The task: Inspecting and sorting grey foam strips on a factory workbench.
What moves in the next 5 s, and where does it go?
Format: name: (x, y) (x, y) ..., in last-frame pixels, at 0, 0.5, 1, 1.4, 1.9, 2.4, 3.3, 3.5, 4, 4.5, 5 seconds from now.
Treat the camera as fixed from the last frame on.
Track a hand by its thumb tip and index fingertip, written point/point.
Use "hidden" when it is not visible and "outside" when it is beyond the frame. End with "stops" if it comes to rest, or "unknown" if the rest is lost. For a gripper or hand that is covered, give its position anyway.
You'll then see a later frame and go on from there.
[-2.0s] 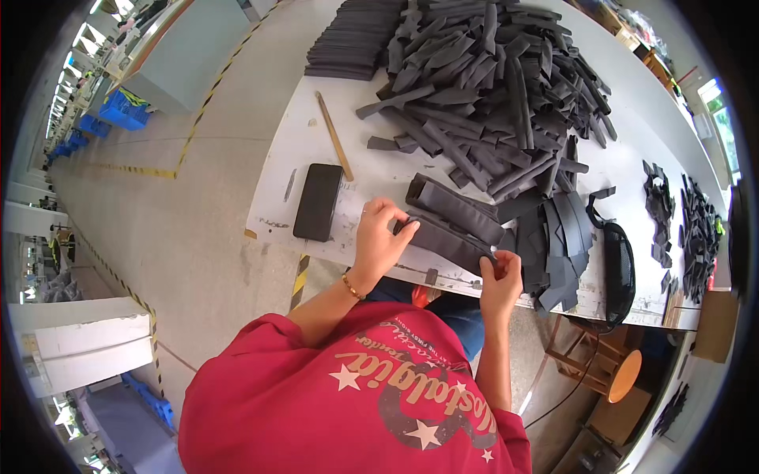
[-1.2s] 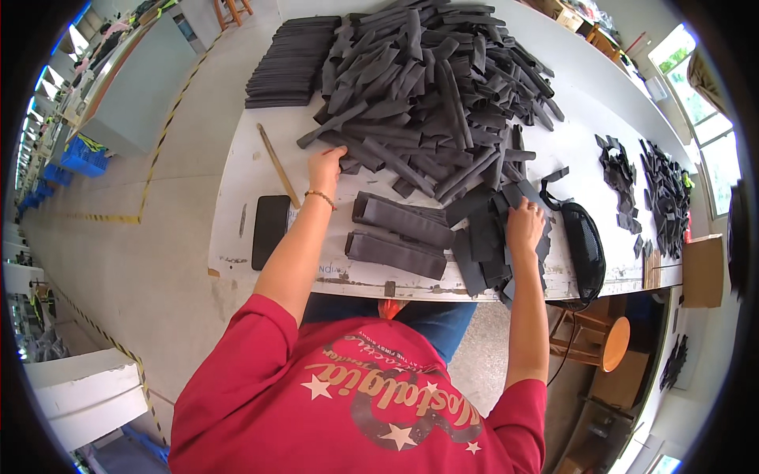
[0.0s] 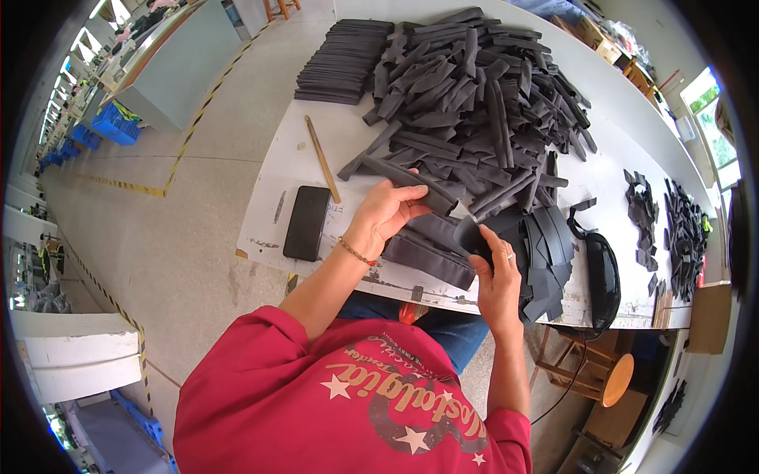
grey fabric sleeve strip: (410, 184) (410, 186) (416, 194) (409, 178) (402, 184) (403, 188) (413, 198) (412, 198) (412, 194) (431, 219) (437, 218)
flat dark insert strip: (473, 239) (478, 239) (479, 229) (471, 233) (446, 242) (445, 237) hidden hidden hidden hidden hidden
left hand: (420, 179)/(425, 175) (423, 177)/(434, 180) (431, 192)/(442, 187) (449, 205)/(451, 181) (441, 197)/(455, 194) (434, 193)/(454, 194) (437, 199)/(457, 199) (435, 199)/(457, 198) (423, 184)/(456, 174) (398, 193)/(407, 189) (405, 188)/(411, 183)
right hand: (473, 257)/(484, 229) (479, 254)/(481, 231) (491, 242)/(486, 223) (463, 245)/(480, 212) (442, 251)/(456, 234) (447, 254)/(455, 243) (455, 247)/(462, 246) (452, 248)/(460, 245) (476, 234)/(475, 235) (475, 248)/(484, 247) (462, 244)/(474, 227)

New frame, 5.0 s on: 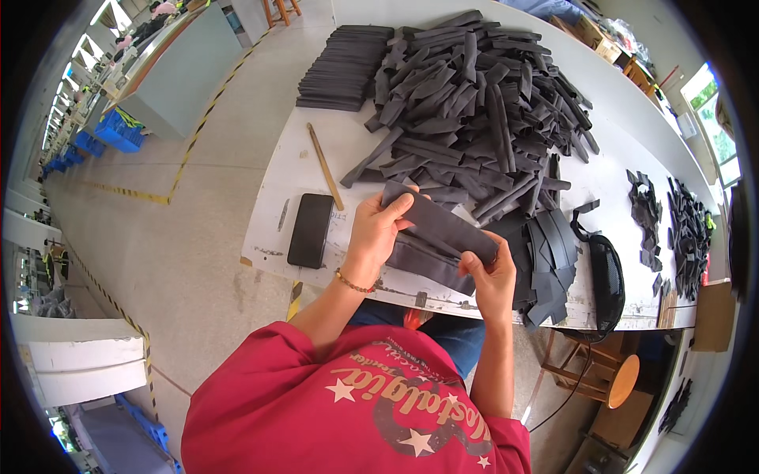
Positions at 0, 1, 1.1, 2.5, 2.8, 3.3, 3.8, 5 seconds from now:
grey fabric sleeve strip: hidden (434, 195) (434, 194) (417, 182) (418, 188) (426, 197) (417, 184) (414, 203)
flat dark insert strip: hidden (493, 269) (495, 275) (476, 251) (463, 253) (466, 242) (454, 249) hidden
left hand: (408, 195)/(415, 190) (418, 181)/(414, 175) (423, 186)/(417, 179) (427, 186)/(433, 181) (435, 192)/(438, 191) (445, 205)/(449, 200) (460, 210)/(470, 205) (436, 195)/(456, 191)
right hand: (465, 250)/(477, 233) (502, 250)/(507, 250) (511, 249)/(516, 250) (466, 266)/(484, 250) (462, 271)/(472, 246) (469, 257)/(475, 239) (450, 264)/(470, 243) (464, 255)/(472, 252)

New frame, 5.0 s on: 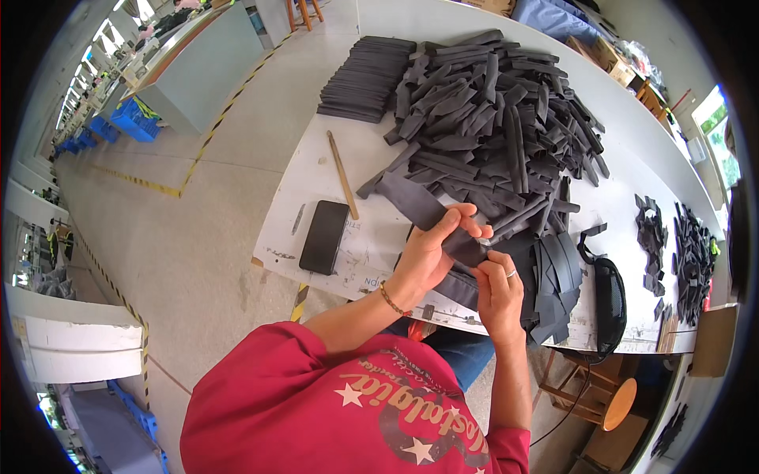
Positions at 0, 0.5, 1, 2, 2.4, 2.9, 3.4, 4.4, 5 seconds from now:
grey fabric sleeve strip: (429, 217) (428, 219) (428, 218) (448, 238) (448, 240) (433, 283) (445, 281) (438, 281) (438, 281)
left hand: (452, 211)/(470, 208) (458, 224)/(477, 224) (455, 216)/(476, 213) (415, 207)/(422, 202) (417, 208)/(419, 208) (407, 258)/(405, 260) (434, 294)/(449, 268) (434, 245)/(434, 202) (437, 256)/(460, 226)
right hand: (474, 270)/(482, 267) (470, 267)/(474, 266) (457, 258)/(468, 257) (496, 261)/(496, 259) (481, 267)/(489, 256) (472, 299)/(472, 302) (478, 287)/(488, 287) (492, 257)/(497, 253) (465, 275)/(474, 255)

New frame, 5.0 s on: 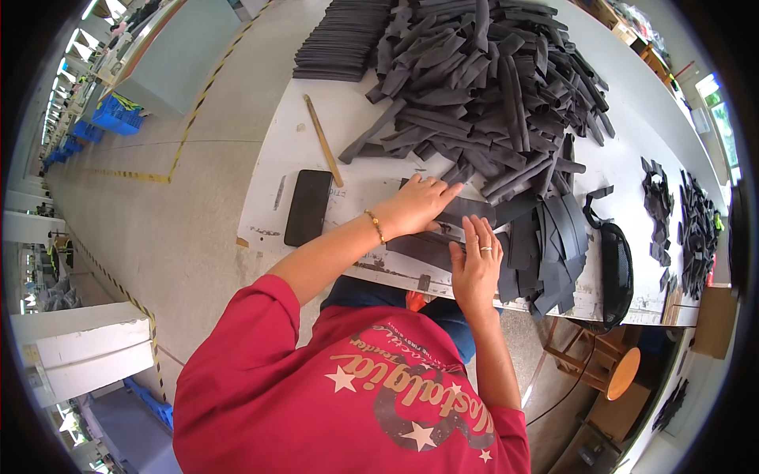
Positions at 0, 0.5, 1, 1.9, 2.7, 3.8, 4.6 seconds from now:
grey fabric sleeve strip: (371, 130) (371, 130) (371, 130) (362, 130) (420, 167) (432, 179) (416, 165)
flat dark insert strip: hidden hidden hidden (563, 212) (485, 226) (499, 232) (484, 228)
left hand: (432, 221)/(454, 188) (447, 217)/(456, 188) (435, 218)/(437, 189) (355, 119)/(364, 126) (440, 176)/(437, 165) (445, 186)/(451, 172) (424, 159)/(435, 163)
right hand: (461, 242)/(471, 221) (442, 232)/(470, 205) (432, 229)/(461, 199) (560, 234)/(560, 224) (458, 215)/(468, 213) (481, 211)/(483, 219) (475, 246)/(499, 215)

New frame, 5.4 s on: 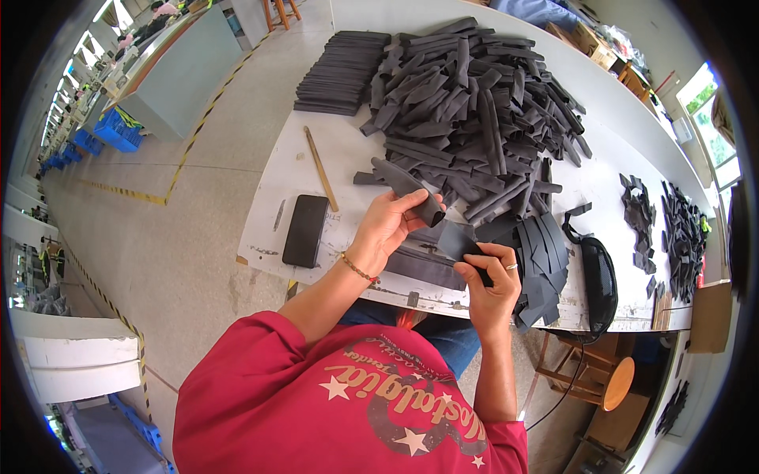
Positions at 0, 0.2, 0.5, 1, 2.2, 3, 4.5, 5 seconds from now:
grey fabric sleeve strip: (409, 190) (411, 191) (416, 193) (412, 188) (400, 200) (394, 209) (438, 223) (428, 221)
left hand: (422, 190)/(428, 192) (427, 193)/(430, 193) (430, 197)/(435, 199) (445, 211)/(442, 201) (418, 193)/(435, 193) (422, 214)/(442, 217) (387, 180)/(391, 182) (398, 195)/(400, 203)
right hand: (457, 269)/(473, 249) (455, 264)/(468, 239) (466, 253)/(469, 235) (451, 249)/(467, 222) (446, 267)/(452, 263) (442, 263)/(449, 263) (479, 231)/(479, 232) (468, 228)/(469, 227)

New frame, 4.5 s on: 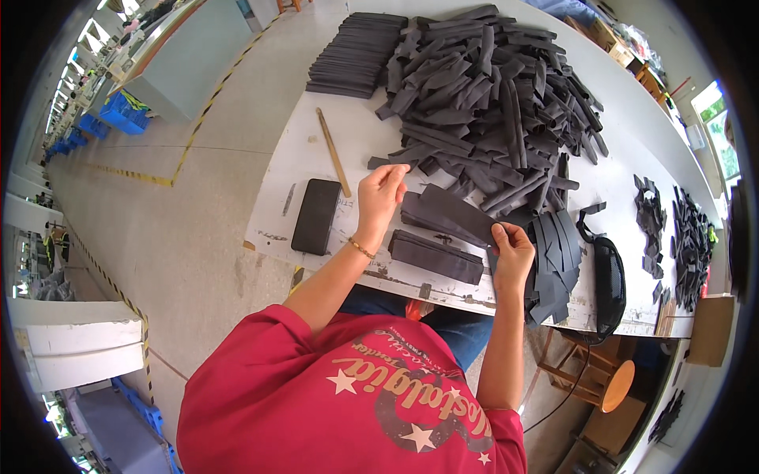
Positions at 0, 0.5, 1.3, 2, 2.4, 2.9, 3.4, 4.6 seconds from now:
grey fabric sleeve strip: hidden hidden (436, 137) (428, 143) (422, 169) (425, 179) (435, 189) (422, 175)
flat dark insert strip: hidden hidden hidden (566, 230) (559, 219) (535, 244) (482, 237) (464, 243)
left hand: (404, 167)/(408, 169) (416, 183)/(416, 192) (405, 140)/(402, 141) (419, 140)/(421, 146) (409, 165)/(416, 166) (427, 170)/(439, 180) (443, 194)/(447, 185) (469, 209)/(474, 195)
right hand: (496, 225)/(496, 225) (485, 221)/(486, 220) (541, 242)/(543, 242) (571, 240)/(581, 237) (564, 233)/(564, 233) (527, 242)/(538, 233) (479, 261)/(495, 235) (455, 252)/(479, 227)

